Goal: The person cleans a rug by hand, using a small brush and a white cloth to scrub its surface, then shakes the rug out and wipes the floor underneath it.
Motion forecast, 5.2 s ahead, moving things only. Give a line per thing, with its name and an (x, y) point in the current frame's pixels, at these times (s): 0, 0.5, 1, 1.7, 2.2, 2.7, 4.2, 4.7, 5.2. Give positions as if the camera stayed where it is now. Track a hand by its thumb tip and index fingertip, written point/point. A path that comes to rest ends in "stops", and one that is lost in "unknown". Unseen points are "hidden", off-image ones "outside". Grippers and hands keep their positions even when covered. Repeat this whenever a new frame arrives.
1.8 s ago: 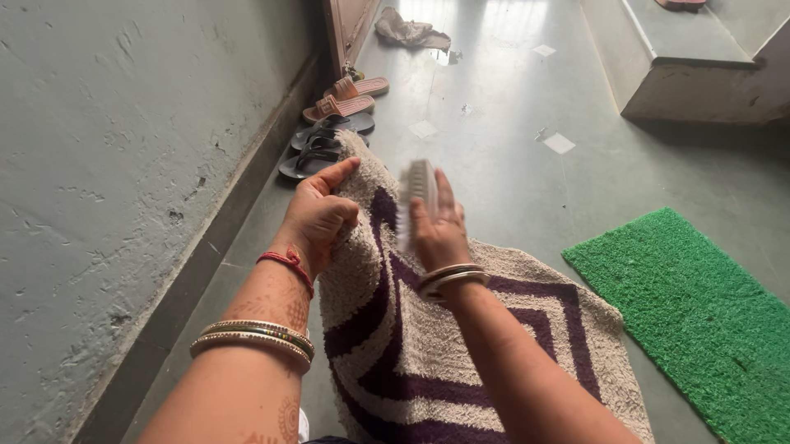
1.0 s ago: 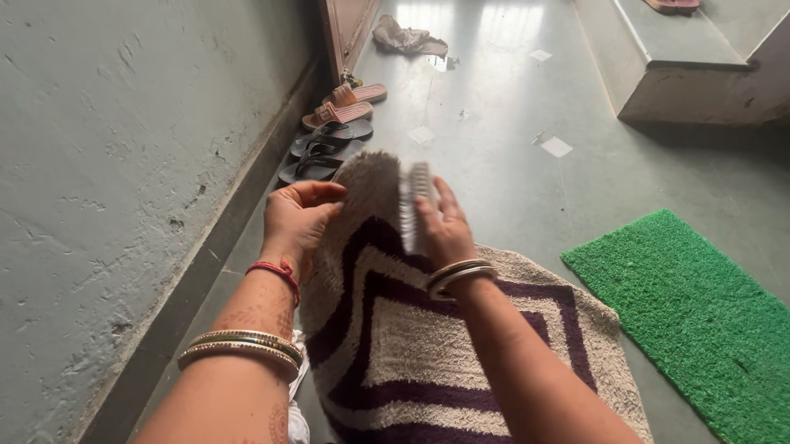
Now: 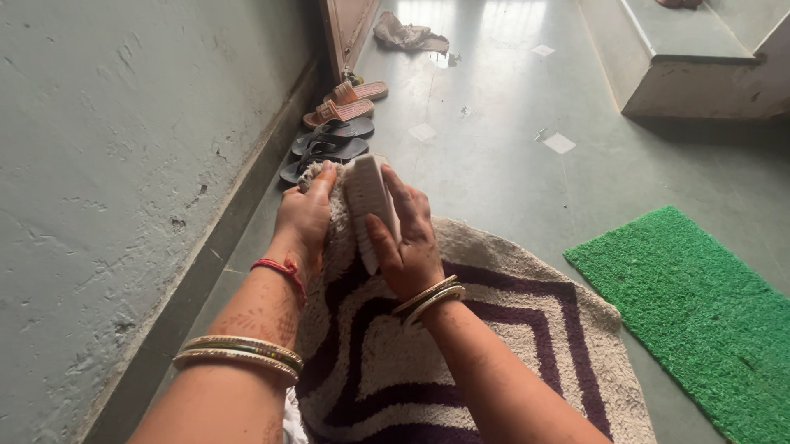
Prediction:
beige rug with purple stripes: (422, 349) (423, 352) (417, 349) (413, 356) (407, 355) (411, 347) (398, 352) (416, 337) (423, 303)
small white scrub brush: (370, 207) (437, 270) (365, 232) (410, 223) (444, 273) (446, 220) (446, 272) (466, 236) (462, 230)
left hand: (327, 162)/(344, 181) (305, 156)/(321, 170) (299, 165)/(308, 183) (299, 169)/(308, 184) (298, 165)/(303, 188) (342, 197)/(345, 213) (287, 215)/(277, 214) (289, 178)/(274, 188) (347, 271)/(336, 247)
right hand: (369, 219)/(386, 166) (439, 267)/(451, 247) (364, 241)/(391, 197) (411, 221)/(436, 197) (442, 269)/(462, 249) (442, 242)/(425, 231) (453, 292)/(441, 286) (461, 268)/(457, 256) (455, 249)/(452, 247)

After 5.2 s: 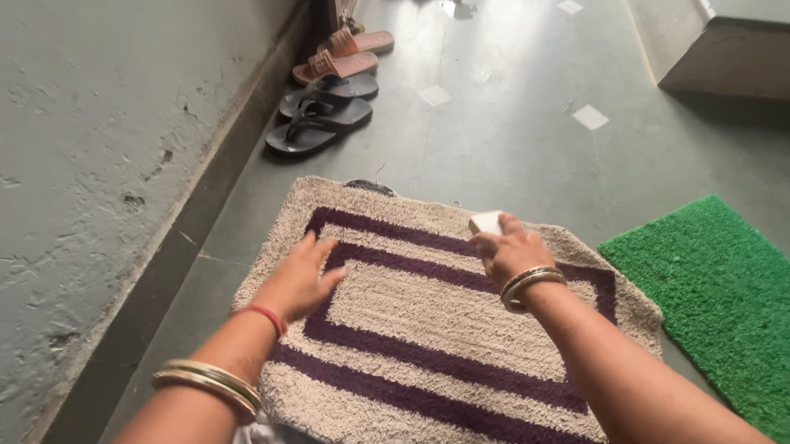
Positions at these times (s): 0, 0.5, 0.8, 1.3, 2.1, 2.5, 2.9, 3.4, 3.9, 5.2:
beige rug with purple stripes: (438, 318) (439, 287) stops
small white scrub brush: (489, 227) (405, 261) (390, 294) (382, 276) (417, 300) (532, 289) (461, 304) (488, 279) (512, 271) (414, 278)
left hand: (344, 272)/(331, 239) (346, 368)/(354, 328) (339, 382)/(358, 339) (344, 367)/(361, 326) (381, 370)/(396, 333) (380, 367)/(389, 342) (393, 360)/(416, 331) (391, 349)/(407, 325) (375, 346)/(387, 327) (364, 331)/(380, 312)
right hand: (479, 251)/(474, 245) (406, 292)/(392, 276) (419, 320)/(382, 315) (391, 294)/(365, 265) (421, 331)/(408, 293) (516, 313)/(526, 279) (467, 336)/(450, 304) (474, 304)/(480, 268) (504, 295)/(510, 269) (422, 302)/(409, 276)

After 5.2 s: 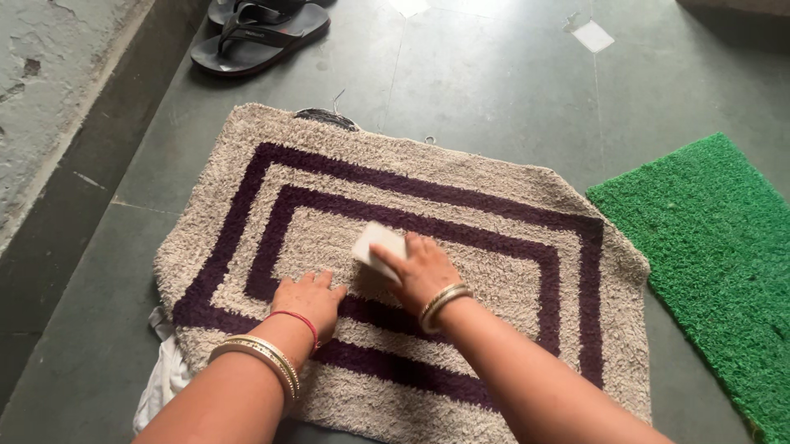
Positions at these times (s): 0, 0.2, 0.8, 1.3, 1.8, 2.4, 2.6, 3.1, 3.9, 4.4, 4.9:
beige rug with purple stripes: (407, 268) (407, 268) (407, 268) (407, 268) (407, 268) (407, 268) (407, 268) (405, 265) (406, 263) (403, 263) (383, 248)
small white scrub brush: (381, 250) (432, 241) (408, 276) (500, 242) (442, 272) (496, 256) (495, 255) (482, 257) (482, 256) (482, 257) (460, 251)
left hand: (322, 314)/(342, 289) (321, 319)/(339, 295) (340, 324)/(366, 290) (333, 346)/(362, 302) (316, 382)/(344, 304) (304, 353)/(354, 326) (306, 347)/(347, 314) (301, 372)/(321, 301) (297, 343)/(328, 313) (316, 337)/(326, 315) (274, 284)/(275, 278)
right hand: (390, 279)/(375, 249) (448, 271)/(427, 244) (425, 309)/(405, 264) (494, 270)/(517, 236) (455, 298)/(435, 268) (488, 289)/(500, 243) (486, 288)/(502, 238) (465, 287)/(497, 238) (467, 288)/(495, 239) (466, 286)/(496, 241) (435, 280)/(475, 235)

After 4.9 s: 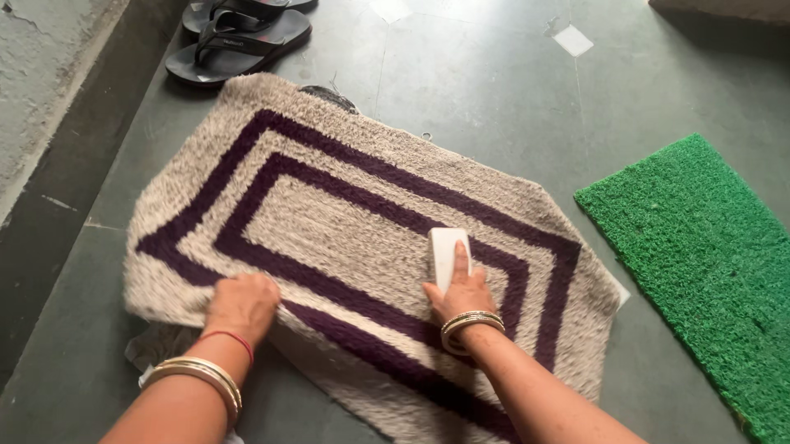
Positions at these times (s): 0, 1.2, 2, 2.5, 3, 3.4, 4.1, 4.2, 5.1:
beige rug with purple stripes: (373, 255) (358, 249) stops
small white scrub brush: (451, 258) (500, 250) (493, 244) (483, 262) (538, 246) (552, 260) (478, 267) (490, 265) (461, 268)
left hand: (263, 294)/(264, 288) (293, 383)/(330, 321) (297, 385)/(326, 316) (317, 340)/(330, 316) (400, 351)/(388, 328) (517, 321)/(537, 216) (491, 299)/(450, 258) (495, 295)/(462, 237) (441, 250)/(467, 268)
right hand: (425, 287)/(465, 241) (480, 283)/(502, 247) (488, 280)/(499, 244) (488, 301)/(479, 258) (548, 286)/(533, 233) (567, 298)/(543, 229) (563, 321)/(565, 276) (569, 326)/(567, 280) (569, 326)/(568, 291)

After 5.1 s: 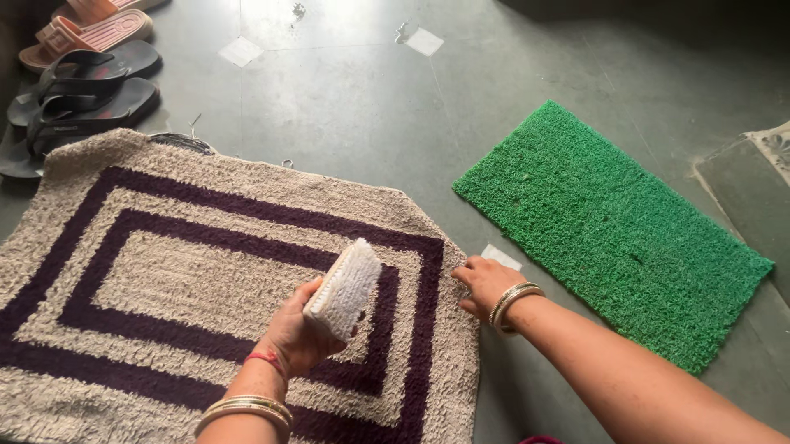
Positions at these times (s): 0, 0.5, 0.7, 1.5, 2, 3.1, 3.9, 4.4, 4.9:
beige rug with purple stripes: (228, 296) (228, 296) (228, 296) (228, 296) (228, 296) (228, 296) (249, 298) (270, 296) (253, 290)
small white scrub brush: (343, 289) (390, 253) (388, 257) (388, 294) (408, 277) (417, 272) (427, 285) stops
left hand: (320, 277)/(353, 286) (364, 263)/(391, 266) (378, 270)/(393, 275) (350, 382)/(336, 309) (347, 385)/(337, 310) (363, 348)/(350, 325) (386, 317)/(367, 294) (422, 302)/(399, 275) (414, 324)/(388, 293)
right hand: (463, 308)/(457, 275) (416, 241)/(398, 255) (404, 240)/(392, 226) (406, 327)/(373, 286) (407, 290)/(419, 283) (419, 279)/(421, 249) (453, 233)/(457, 235) (431, 270)/(431, 256) (467, 270)/(460, 232)

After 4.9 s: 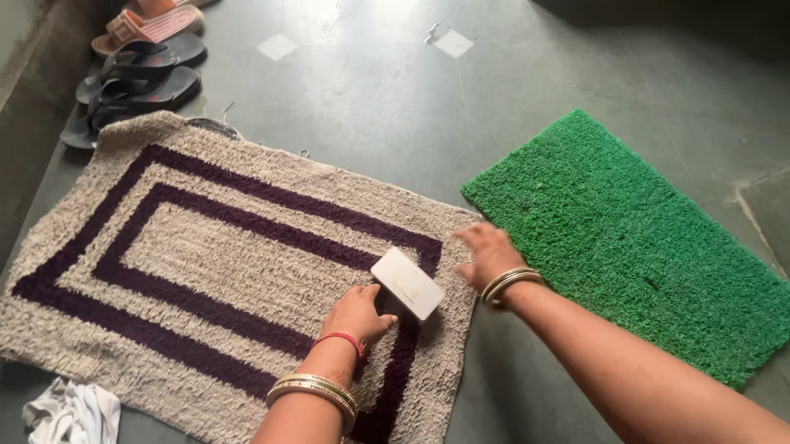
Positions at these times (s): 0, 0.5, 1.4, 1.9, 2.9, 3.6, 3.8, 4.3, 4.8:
small white scrub brush: (407, 282) (396, 272) (402, 270) (412, 254) (475, 222) (474, 207) (458, 223) (500, 228) (487, 241)
left hand: (394, 319)/(375, 285) (374, 357)/(355, 280) (371, 355)/(351, 276) stops
right hand: (454, 273)/(454, 233) (393, 317)/(387, 256) (413, 307)/(395, 269) (418, 287)/(419, 248) (473, 249)/(466, 221) (467, 220)/(481, 217) (458, 241)/(465, 230) (504, 260)/(490, 235) (500, 272)/(476, 249)

